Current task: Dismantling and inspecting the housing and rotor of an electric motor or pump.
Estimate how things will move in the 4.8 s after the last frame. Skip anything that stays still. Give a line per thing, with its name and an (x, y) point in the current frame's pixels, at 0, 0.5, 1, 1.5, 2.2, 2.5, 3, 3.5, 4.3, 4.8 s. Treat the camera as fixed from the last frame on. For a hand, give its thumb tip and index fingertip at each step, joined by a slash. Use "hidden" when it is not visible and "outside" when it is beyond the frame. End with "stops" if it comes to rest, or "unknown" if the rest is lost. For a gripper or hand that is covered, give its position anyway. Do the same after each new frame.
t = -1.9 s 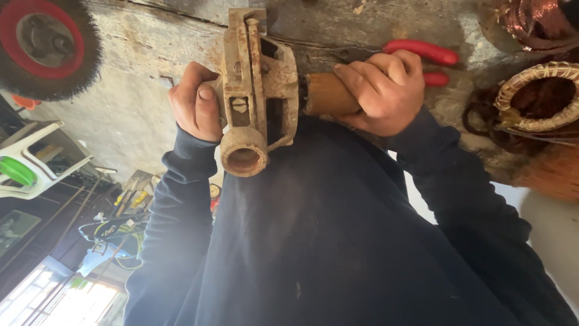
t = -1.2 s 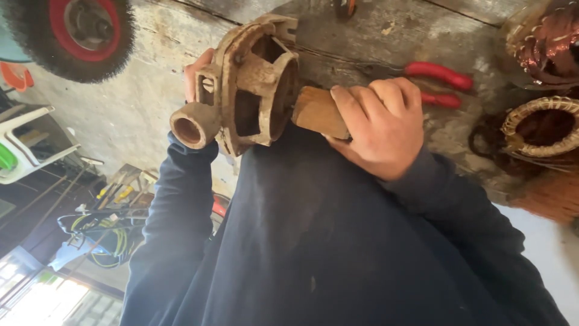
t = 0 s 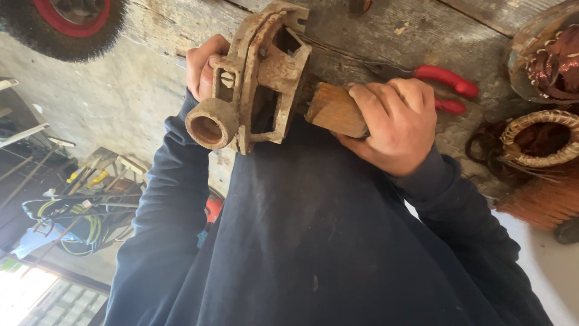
rusty pump housing with rotor: (262, 83) (264, 84) (265, 84) (286, 89) (297, 91) (322, 75) (322, 75) hidden hidden hidden
left hand: (209, 63)/(230, 54) (215, 58)/(234, 61) (216, 56)/(234, 64) (229, 57)/(246, 61) (234, 73)/(242, 50) (197, 136)/(216, 129) (214, 73)/(229, 72) (206, 117)/(224, 101) (207, 118)/(218, 113) (211, 112)/(223, 109)
right hand: (335, 125)/(353, 87) (336, 125)/(353, 88) (338, 125)/(354, 87) (355, 126)/(369, 84) (342, 145)/(386, 135) (274, 151)/(281, 154) (203, 156)/(203, 137) (205, 158)/(216, 156) (199, 129)/(205, 122) (201, 123)/(208, 117)

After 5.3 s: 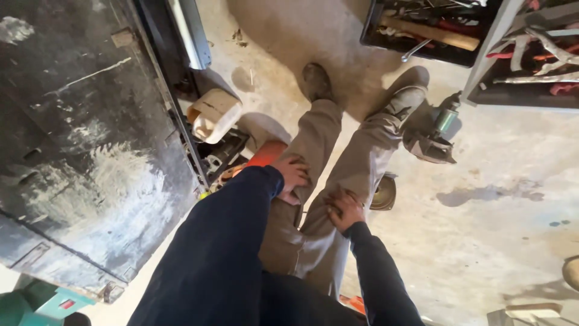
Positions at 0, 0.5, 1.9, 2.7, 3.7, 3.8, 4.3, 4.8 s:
left hand: (295, 205)/(306, 185) (315, 212)/(318, 191) (347, 231)/(344, 216) (358, 268)/(361, 254) (284, 273)/(285, 263) (280, 272)/(281, 262) (274, 284)/(277, 269) (253, 279)/(261, 271)
right hand: (330, 210)/(328, 199) (364, 214)/(357, 204) (388, 206)/(399, 200) (318, 239)/(321, 229) (244, 234)/(246, 229) (243, 239)/(245, 234) (250, 259)/(253, 254) (214, 249)/(216, 243)

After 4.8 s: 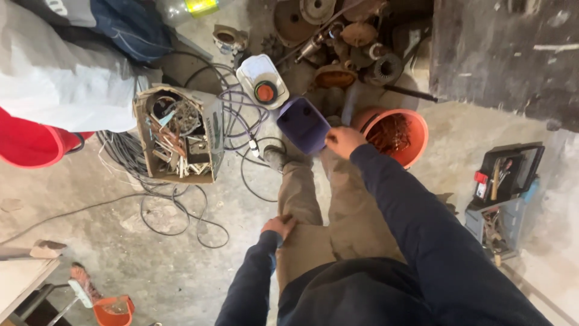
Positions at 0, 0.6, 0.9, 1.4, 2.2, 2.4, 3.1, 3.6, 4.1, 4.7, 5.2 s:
left hand: (297, 220)/(290, 214) (330, 191)/(318, 184) (335, 191)/(328, 187) (333, 194)/(325, 190) (337, 173)/(333, 170) (338, 171)/(334, 168) (339, 174)/(333, 173) (339, 170)/(334, 169) (338, 172)/(333, 169) (335, 175)/(329, 170) (332, 171)/(326, 166)
right hand: (325, 142)/(328, 138) outside outside (297, 24)/(298, 11) outside outside outside outside outside outside outside

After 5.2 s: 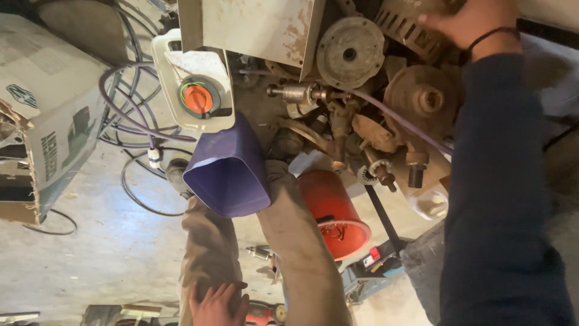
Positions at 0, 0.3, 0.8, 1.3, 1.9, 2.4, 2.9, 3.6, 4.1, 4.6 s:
slotted motor casing with wire windings: (418, 27) (419, 24) (422, 19) (422, 16) (383, 262) outside outside outside outside outside
left hand: (246, 301)/(242, 281) (250, 298)/(246, 279) (250, 304)/(247, 289) (254, 304)/(247, 289) (232, 304)/(232, 284) outside outside outside outside outside

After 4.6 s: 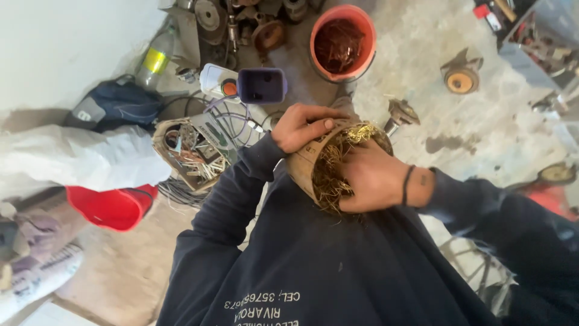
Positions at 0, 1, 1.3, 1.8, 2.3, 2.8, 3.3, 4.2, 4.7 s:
slotted motor casing with wire windings: (338, 165) (369, 179) (399, 173) (524, 153) outside outside outside hidden outside
left hand: (330, 125)/(344, 116) (371, 149)/(387, 128) (419, 141)/(427, 122) (570, 106)/(571, 94) outside outside unknown
right hand: (341, 200)/(345, 178) (385, 230)/(371, 199) (421, 224)/(398, 203) (564, 186)/(565, 165) outside outside outside outside outside

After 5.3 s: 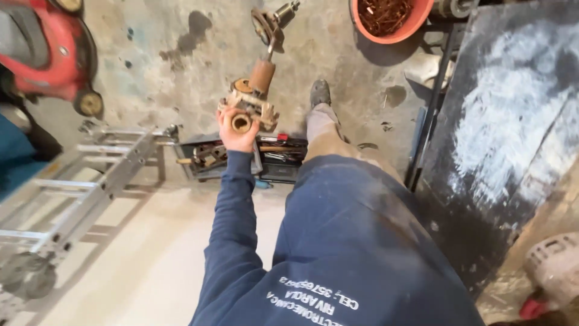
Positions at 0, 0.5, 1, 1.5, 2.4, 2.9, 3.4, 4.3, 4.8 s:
rusty pump housing with rotor: (251, 104) (246, 92) (249, 145) (222, 171) (205, 180) (186, 167) (183, 144) (172, 124) (177, 66)
left hand: (256, 121)/(244, 113) (254, 103)/(240, 100) (248, 150)/(235, 151) (217, 183)/(206, 194) (202, 189)/(196, 197) (176, 176)/(173, 187) (174, 150)/(172, 165) (161, 126)/(158, 140) (173, 62)/(171, 72)

